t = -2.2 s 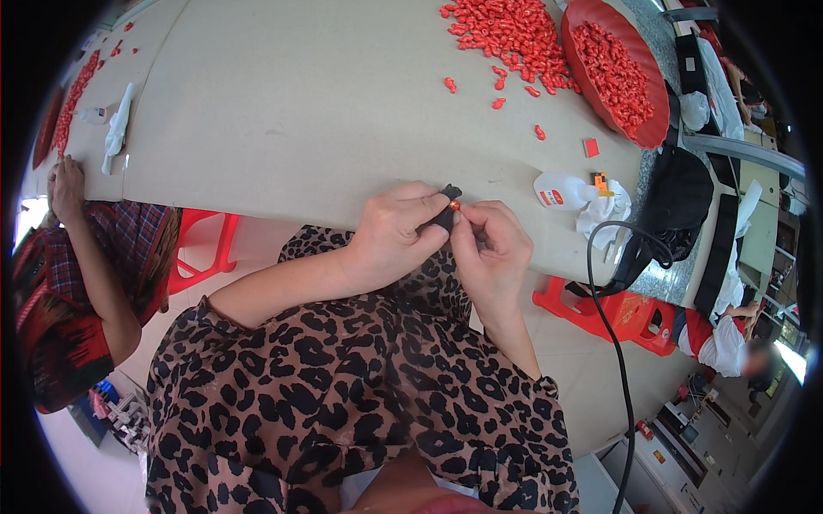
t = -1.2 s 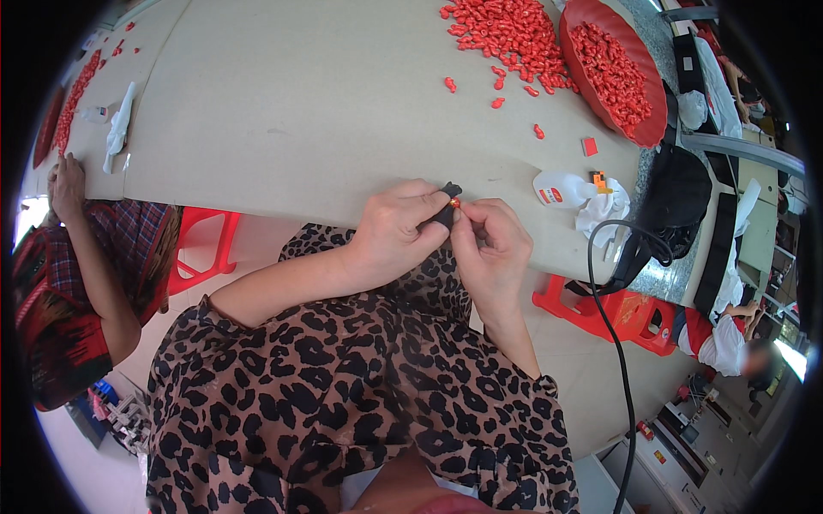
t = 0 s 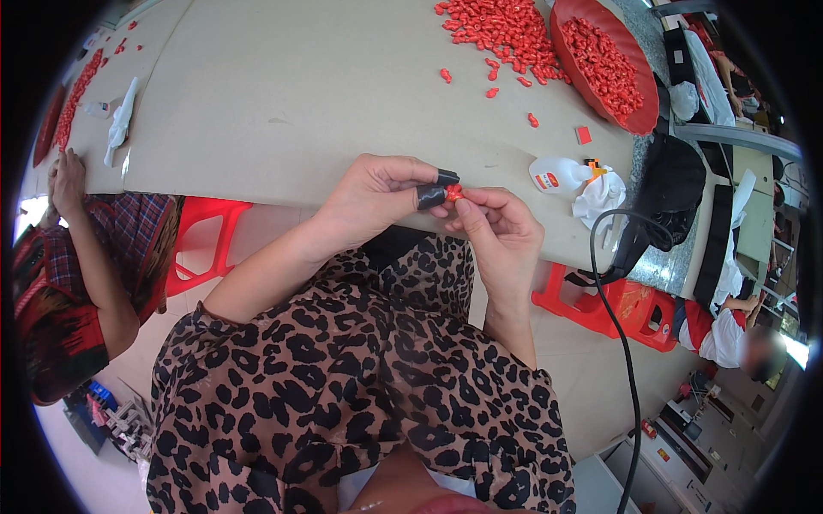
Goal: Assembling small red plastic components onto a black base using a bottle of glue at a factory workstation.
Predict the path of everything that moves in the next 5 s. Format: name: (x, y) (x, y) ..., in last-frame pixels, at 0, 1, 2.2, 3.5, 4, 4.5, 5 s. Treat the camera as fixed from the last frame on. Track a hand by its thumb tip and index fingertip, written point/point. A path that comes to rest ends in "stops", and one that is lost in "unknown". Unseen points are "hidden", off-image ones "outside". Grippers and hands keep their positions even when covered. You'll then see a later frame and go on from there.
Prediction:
left hand: (435, 192)/(454, 183) (437, 177)/(455, 180) (427, 207)/(450, 200) (431, 204)/(454, 194) (433, 205)/(453, 194) (433, 205)/(452, 193) (436, 185)/(455, 179)
right hand: (466, 206)/(467, 193) (478, 190)/(465, 192) (463, 197)/(459, 200) (462, 196)/(457, 198) unknown

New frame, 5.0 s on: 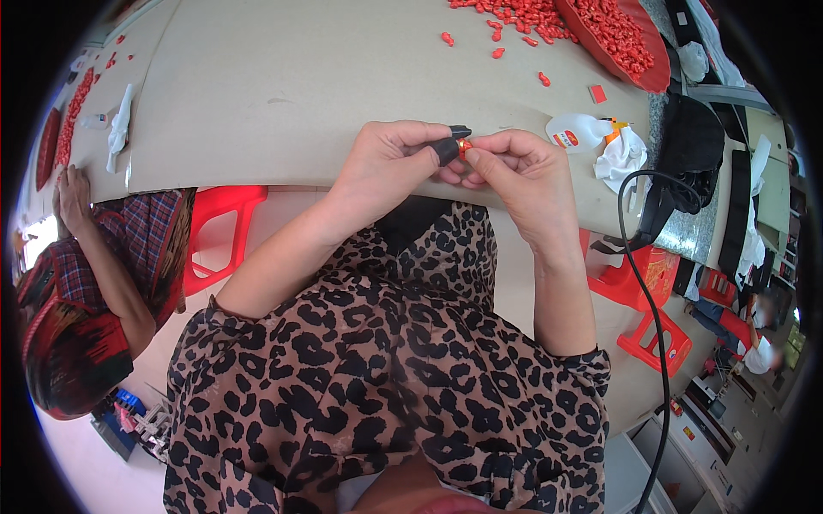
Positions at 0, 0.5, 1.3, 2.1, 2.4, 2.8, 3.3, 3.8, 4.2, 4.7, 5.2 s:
small red plastic component: (464, 146) (461, 150) (468, 142) (464, 138) (464, 138) (463, 139) (462, 145) (460, 125) hidden hidden hidden
left hand: (447, 152)/(467, 144) (431, 159)/(464, 148) (449, 136)/(469, 129) (447, 136)/(464, 126) (445, 137)/(463, 126) (448, 137)/(464, 129) (449, 148)/(461, 126) (449, 123)/(460, 102) (572, 12)/(568, 1) outside outside
right hand: (476, 151)/(472, 149) (475, 152)/(469, 152) (486, 138)/(474, 138) (484, 141)/(475, 135) (484, 143)/(476, 134) (479, 151)/(474, 139) (482, 158)/(483, 148) (498, 157)/(501, 147) (484, 170)/(484, 163) (489, 180)/(487, 174) (500, 190)/(497, 179)

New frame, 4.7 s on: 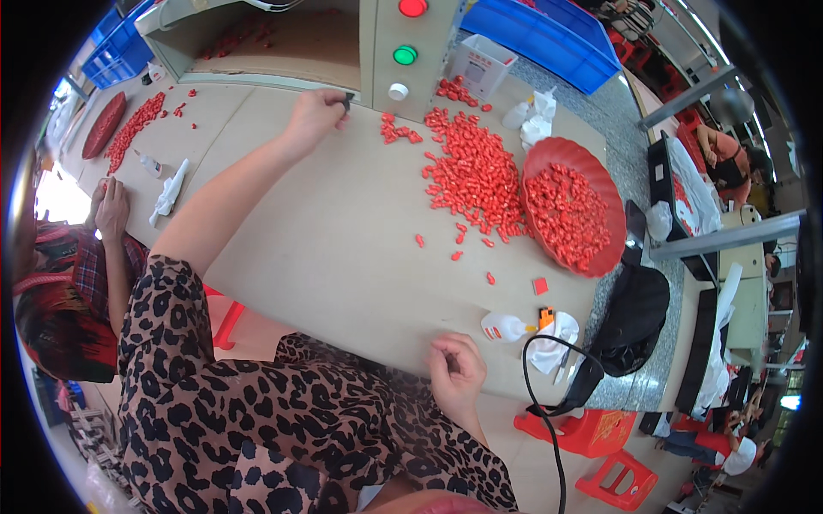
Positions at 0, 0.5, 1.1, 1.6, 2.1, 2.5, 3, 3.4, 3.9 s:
small red plastic component: hidden hidden hidden hidden hidden (334, 135) (386, 332) (407, 344) (414, 348)
left hand: (340, 107)/(347, 101) (375, 54)/(376, 52) (383, 51)/(378, 47) (365, 60)/(363, 46) (339, 55)/(346, 45) (325, 136)/(337, 127) (383, 345)/(391, 321) (405, 352)/(410, 338) (404, 353)/(415, 341)
right hand: (437, 351)/(435, 347) (442, 361)/(441, 353) (442, 361)/(440, 355) (444, 362)/(443, 354) (446, 353)/(445, 347) (448, 343)/(448, 340) (421, 346)/(423, 339) (421, 352)/(418, 340) (427, 346)/(426, 339)

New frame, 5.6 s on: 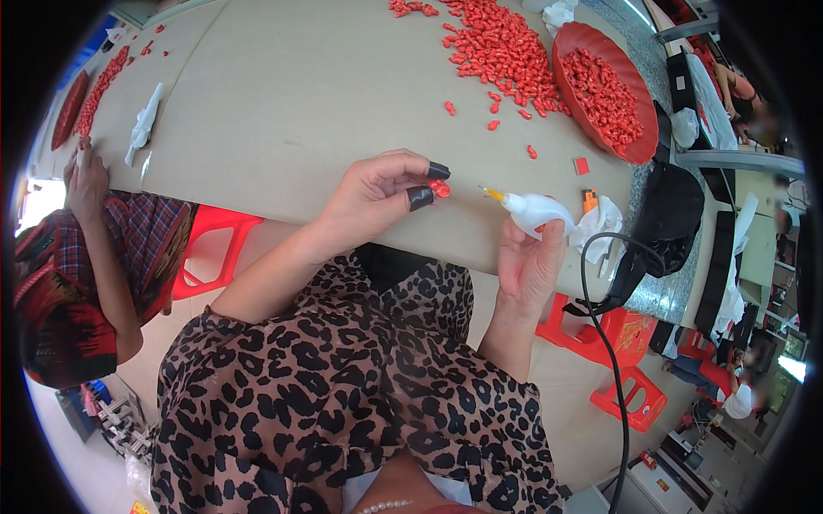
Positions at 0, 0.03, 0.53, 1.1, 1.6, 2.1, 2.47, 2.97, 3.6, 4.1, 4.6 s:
white glue bottle with yellow nozzle: (535, 212) (535, 214) (520, 218) stops
right hand: (567, 222)/(544, 198) (569, 223)/(545, 198) (542, 227)/(536, 203) (527, 223)/(532, 207) (527, 224)/(530, 204) (525, 224)/(529, 203) (525, 225)/(531, 205) (525, 223)/(532, 206) (523, 226)/(533, 208) stops

